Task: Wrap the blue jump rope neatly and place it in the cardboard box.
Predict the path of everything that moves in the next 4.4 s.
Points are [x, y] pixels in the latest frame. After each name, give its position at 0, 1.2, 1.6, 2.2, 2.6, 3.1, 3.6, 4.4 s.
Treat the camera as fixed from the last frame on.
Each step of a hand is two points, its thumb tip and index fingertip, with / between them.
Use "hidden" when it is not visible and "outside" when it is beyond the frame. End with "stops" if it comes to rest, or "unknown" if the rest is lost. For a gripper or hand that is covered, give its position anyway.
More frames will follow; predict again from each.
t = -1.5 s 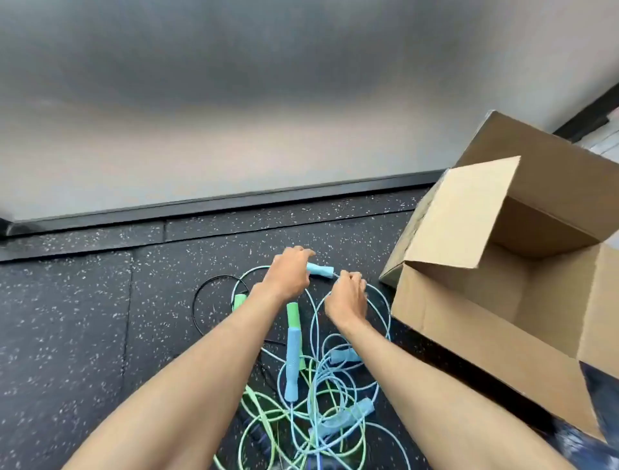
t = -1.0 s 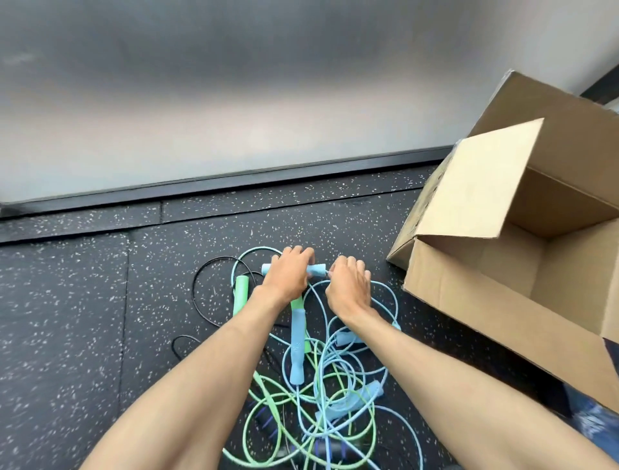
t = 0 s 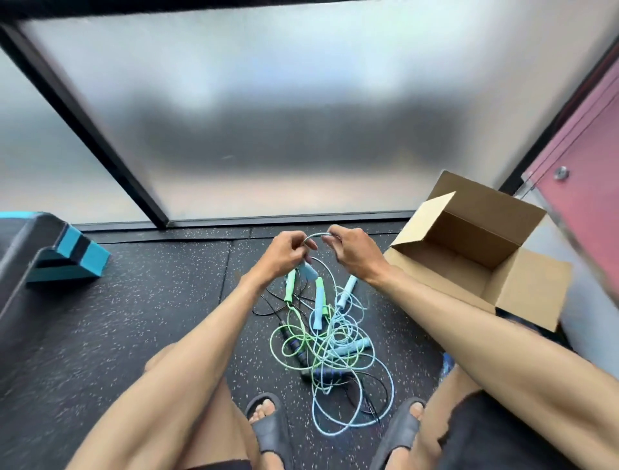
light blue jump rope: [308, 264] [297, 261] [274, 263] [304, 269] [305, 250] [273, 253] [293, 271] [296, 244]
left hand: [304, 249]/[313, 253] [270, 211]/[281, 208] [275, 216]/[284, 215] [315, 240]/[329, 255] [285, 213]/[300, 209] [265, 211]/[276, 212] [314, 241]/[322, 258] [279, 209]/[296, 210]
right hand: [325, 236]/[333, 247] [330, 278]/[334, 278] [320, 262]/[317, 267] [335, 226]/[336, 230] [336, 246]/[338, 244] [311, 268]/[313, 273] [329, 237]/[327, 242] [326, 271]/[332, 267]

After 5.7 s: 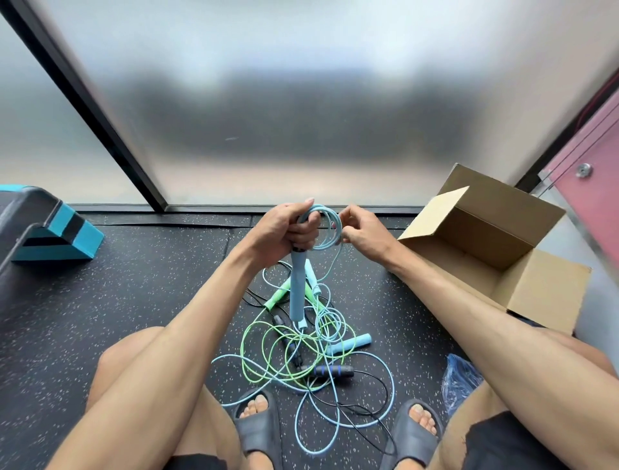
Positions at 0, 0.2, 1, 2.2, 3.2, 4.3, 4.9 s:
light blue jump rope: [309, 237] [309, 222] [301, 231] [277, 214] [312, 238] [287, 217] [309, 245]
left hand: [317, 201]/[314, 223] [299, 184]/[309, 200] [305, 211]/[306, 230] [262, 176]/[275, 178] [315, 205]/[316, 229] [299, 195]/[301, 204] [327, 217]/[314, 238]
right hand: [344, 234]/[336, 227] [333, 258]/[334, 252] [314, 236]/[311, 248] [324, 255]/[328, 253] [333, 212]/[338, 216] [308, 244]/[308, 256] [340, 227]/[332, 221]

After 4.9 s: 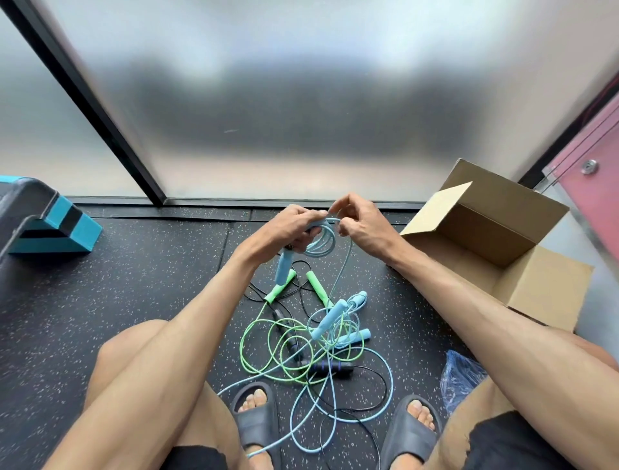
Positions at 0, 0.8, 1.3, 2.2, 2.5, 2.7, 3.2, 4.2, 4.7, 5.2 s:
light blue jump rope: [309, 240] [294, 207] [293, 208] [282, 206] [283, 216] [287, 210] [272, 205] [309, 230] [298, 203] [272, 196]
left hand: [328, 212]/[314, 233] [277, 170]/[290, 188] [278, 169]/[282, 188] [264, 180]/[268, 190] [273, 191]/[274, 199] [274, 183]/[274, 193] [259, 175]/[272, 175] [321, 189]/[303, 215] [278, 161]/[290, 183] [276, 175]/[284, 181]
right hand: [341, 223]/[333, 216] [340, 217]/[341, 224] [344, 215]/[345, 223] [346, 206]/[345, 214] [370, 175]/[365, 182] [365, 187]/[366, 192] [317, 267]/[323, 266] [338, 190]/[338, 196] [324, 266]/[325, 264] [310, 243]/[312, 255]

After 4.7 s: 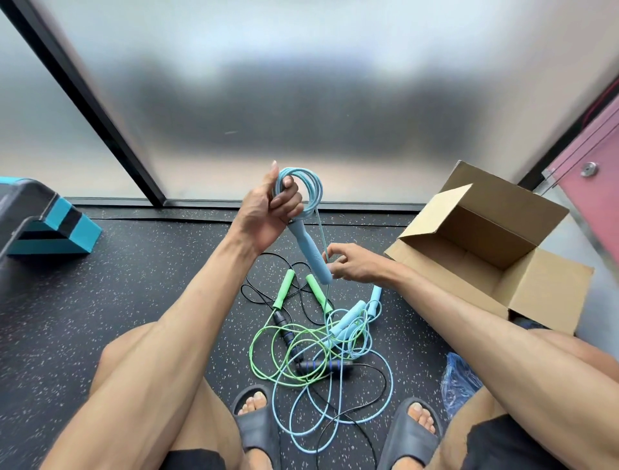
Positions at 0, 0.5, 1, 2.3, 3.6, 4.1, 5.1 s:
light blue jump rope: [299, 205] [273, 198] [312, 223] [287, 215] [280, 188] [310, 228] [282, 216]
left hand: [279, 164]/[291, 186] [276, 178]/[285, 183] [319, 198]/[320, 228] [278, 187]/[281, 199] [293, 191]/[291, 199] [322, 201]/[320, 232] [278, 178]/[286, 206]
right hand: [324, 268]/[325, 267] [311, 245]/[313, 258] [334, 201]/[331, 216] [355, 183]/[350, 187] [312, 249]/[307, 255] [330, 202]/[327, 201] [340, 207]/[337, 213]

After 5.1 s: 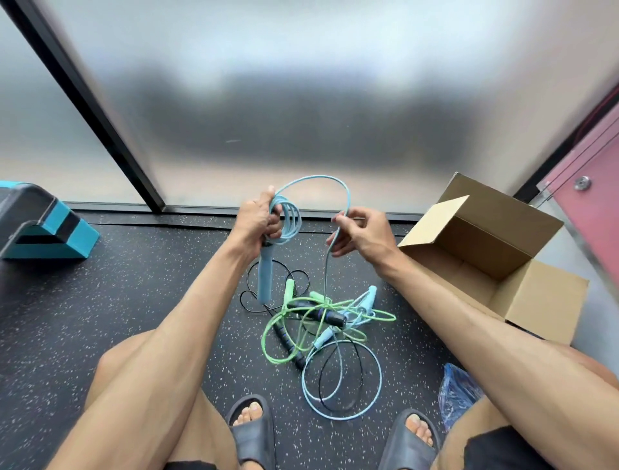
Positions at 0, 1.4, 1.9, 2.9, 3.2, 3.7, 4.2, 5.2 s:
light blue jump rope: [282, 225] [296, 218] [239, 206] [283, 228] [287, 233] [302, 238] [290, 218] [318, 250]
green jump rope: [305, 322] [292, 300] [361, 342] [340, 376] stops
black jump rope: [305, 328] [294, 312] [286, 333] stops
second light blue jump rope: [353, 318] [335, 323] [388, 334] [388, 349] stops
left hand: [279, 187]/[287, 215] [307, 200]/[305, 214] [243, 178]/[244, 191] [282, 195]/[292, 216] [290, 206]/[291, 223] [307, 204]/[305, 225] [278, 187]/[294, 191] [328, 218]/[320, 245]
right hand: [340, 217]/[337, 222] [320, 292]/[320, 275] [409, 321]/[405, 321] [369, 245]/[362, 250] [360, 258]/[361, 251] [330, 237]/[323, 250] [317, 266]/[320, 264] [338, 218]/[341, 219]

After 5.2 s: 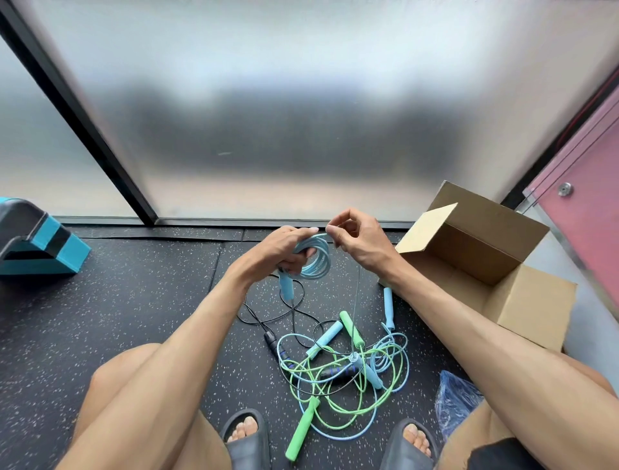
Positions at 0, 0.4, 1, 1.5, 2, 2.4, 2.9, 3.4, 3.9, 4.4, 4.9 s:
light blue jump rope: [309, 260] [303, 228] [280, 216] [310, 264] [306, 232] [307, 236] [354, 242] [394, 247] [456, 245] [454, 256] [424, 253]
left hand: [319, 228]/[311, 255] [288, 198]/[307, 209] [290, 216]/[290, 227] [323, 231]/[315, 263] [292, 203]/[316, 213] [294, 207]/[317, 214] [327, 204]/[353, 220] [380, 221]/[393, 229] [424, 222]/[437, 231] [407, 220]/[402, 215] [408, 236]/[398, 218]
right hand: [328, 228]/[332, 229] [328, 252]/[331, 251] [310, 258]/[311, 265] [322, 233]/[330, 237] [323, 255]/[323, 254] [321, 244]/[312, 256] [362, 241]/[355, 254] [403, 246]/[395, 258] [468, 247]/[461, 257] [460, 254]/[461, 263] [430, 252]/[430, 262]

